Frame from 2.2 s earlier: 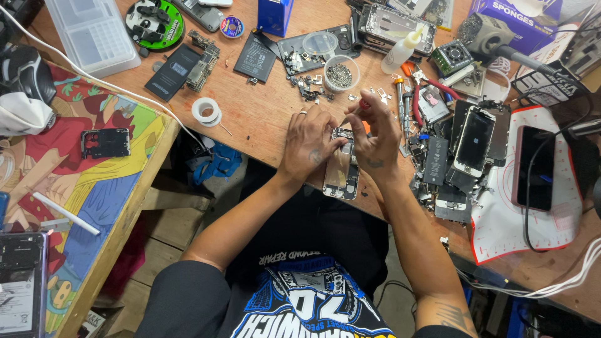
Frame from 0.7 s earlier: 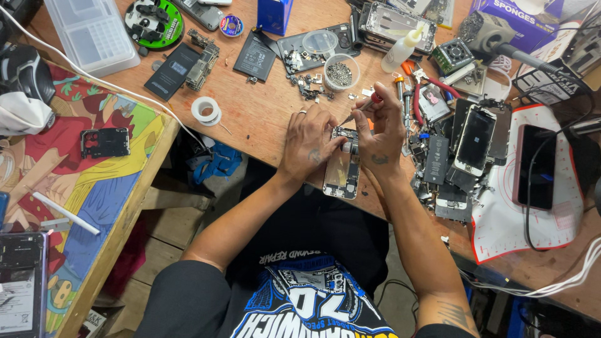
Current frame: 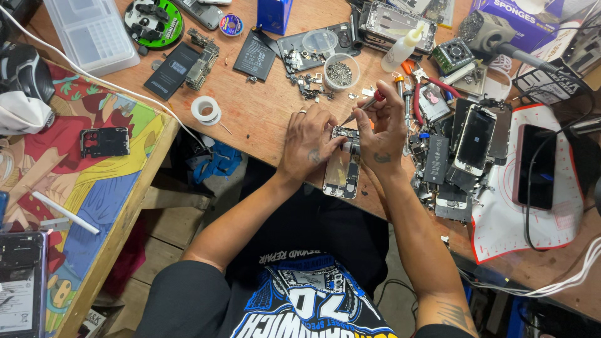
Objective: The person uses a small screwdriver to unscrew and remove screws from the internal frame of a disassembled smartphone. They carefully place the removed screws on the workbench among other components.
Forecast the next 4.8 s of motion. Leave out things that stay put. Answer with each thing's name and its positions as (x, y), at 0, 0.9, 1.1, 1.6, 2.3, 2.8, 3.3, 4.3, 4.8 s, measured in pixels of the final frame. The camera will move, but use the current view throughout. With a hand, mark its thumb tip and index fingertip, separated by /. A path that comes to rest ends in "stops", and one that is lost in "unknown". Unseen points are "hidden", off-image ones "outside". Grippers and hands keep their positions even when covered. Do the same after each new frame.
small red-capped precision screwdriver: (362, 108) (365, 108) (364, 108) (368, 108) (378, 105) (379, 106) (361, 112) (354, 112) (353, 116)
left hand: (349, 142)/(332, 127) (341, 134)/(330, 138) (343, 135)/(330, 136) (340, 135)/(338, 133) (340, 84)/(333, 91) (331, 79)/(333, 76) (344, 144)/(338, 121) (352, 145)/(338, 122) (348, 147)/(337, 122)
right hand: (356, 112)/(378, 85) (358, 111)/(382, 84) (358, 112)/(380, 86) (364, 111)/(389, 85) (374, 108)/(400, 82) (374, 107)/(400, 83) (354, 115)/(375, 91) (350, 112)/(365, 92) (349, 115)/(357, 95)

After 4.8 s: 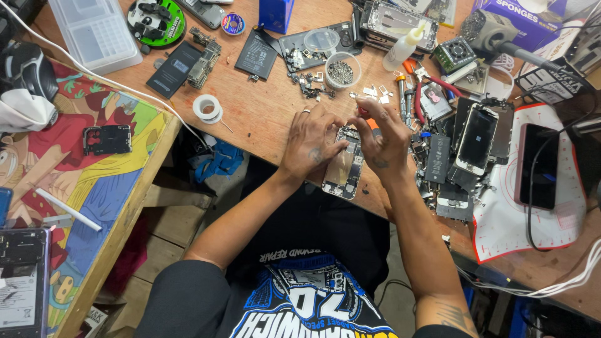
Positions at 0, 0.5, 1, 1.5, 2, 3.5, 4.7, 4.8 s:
small red-capped precision screwdriver: (357, 117) (360, 112) (355, 119) (360, 115) (360, 116) (366, 110) (371, 106) (371, 107)
right hand: (353, 116)/(361, 96) (356, 114)/(366, 92) (349, 118)/(362, 99) (356, 117)/(363, 94) (350, 120)/(367, 95) (363, 109)/(383, 85) (369, 103)/(393, 77) (368, 103)/(392, 76)

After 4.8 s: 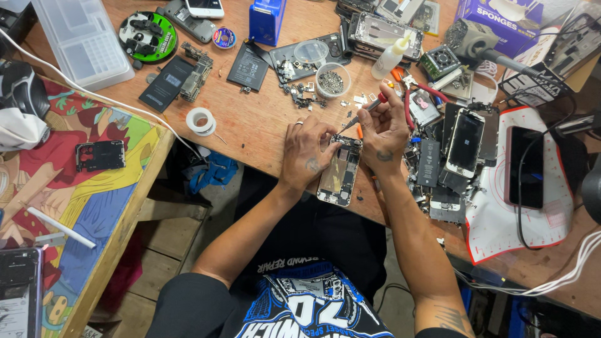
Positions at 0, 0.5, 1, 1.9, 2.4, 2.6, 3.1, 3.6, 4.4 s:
right hand: (360, 111)/(382, 85) (359, 109)/(382, 83) (359, 108)/(383, 82) (358, 111)/(380, 84) (356, 111)/(379, 83) (357, 110)/(379, 83) (349, 121)/(363, 94) (355, 122)/(369, 97) (351, 123)/(362, 99)

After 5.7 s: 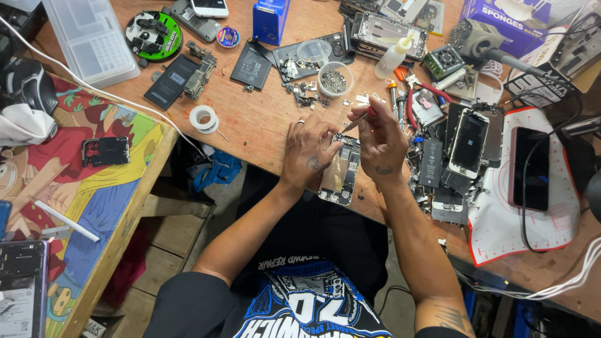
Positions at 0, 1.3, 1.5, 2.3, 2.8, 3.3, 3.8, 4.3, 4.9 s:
right hand: (360, 121)/(371, 98) (358, 121)/(366, 102) (357, 121)/(366, 102) (348, 129)/(358, 113) (353, 126)/(357, 106) (349, 126)/(357, 110) (350, 129)/(360, 104) (359, 119)/(367, 100) (363, 118)/(371, 99)

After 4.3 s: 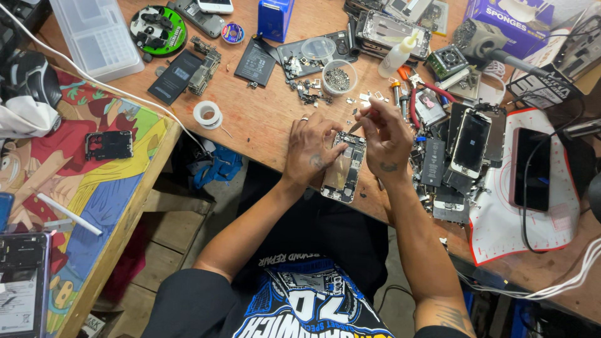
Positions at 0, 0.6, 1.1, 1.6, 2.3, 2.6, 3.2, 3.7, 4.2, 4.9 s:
small red-capped precision screwdriver: (360, 121) (362, 120) (366, 120) (374, 118) (376, 115) (372, 114) (367, 130) stops
left hand: (350, 151)/(340, 129) (349, 151)/(340, 130) (349, 151)/(342, 128) (346, 137)/(342, 137) (335, 123)/(339, 125) (344, 144)/(340, 128) (343, 140)/(340, 126) stops
right hand: (362, 119)/(371, 100) (365, 118)/(374, 99) (369, 117)/(379, 98) (379, 114)/(391, 94) (380, 111)/(392, 92) (377, 106)/(389, 89) (375, 136)/(374, 122) (374, 135)/(366, 125) stops

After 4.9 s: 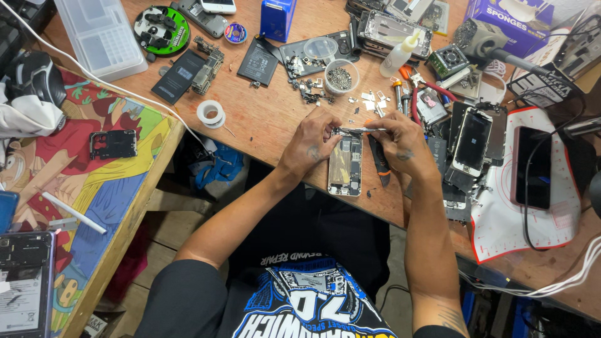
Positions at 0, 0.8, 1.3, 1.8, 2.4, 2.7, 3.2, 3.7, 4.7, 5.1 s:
small red-capped precision screwdriver: (363, 130) (364, 130) (365, 130) (364, 131) (374, 128) (372, 127) (373, 122) (401, 106) (414, 94) (417, 94)
left hand: (343, 138)/(339, 125) (343, 138)/(340, 126) (342, 133)/(341, 129) (342, 133)/(342, 126) (341, 79)/(343, 74) (348, 71)/(349, 69) (343, 65)/(348, 61) (370, 129)/(378, 122) (351, 73)/(357, 66) (355, 67)/(354, 60)
right hand: (374, 135)/(368, 125) (374, 134)/(367, 124) (374, 134)/(370, 125) (371, 135)/(366, 126) (374, 132)/(369, 123) (375, 131)/(370, 122) (381, 127)/(376, 119) (409, 111)/(408, 102) (422, 104)/(424, 95) (425, 104)/(428, 96)

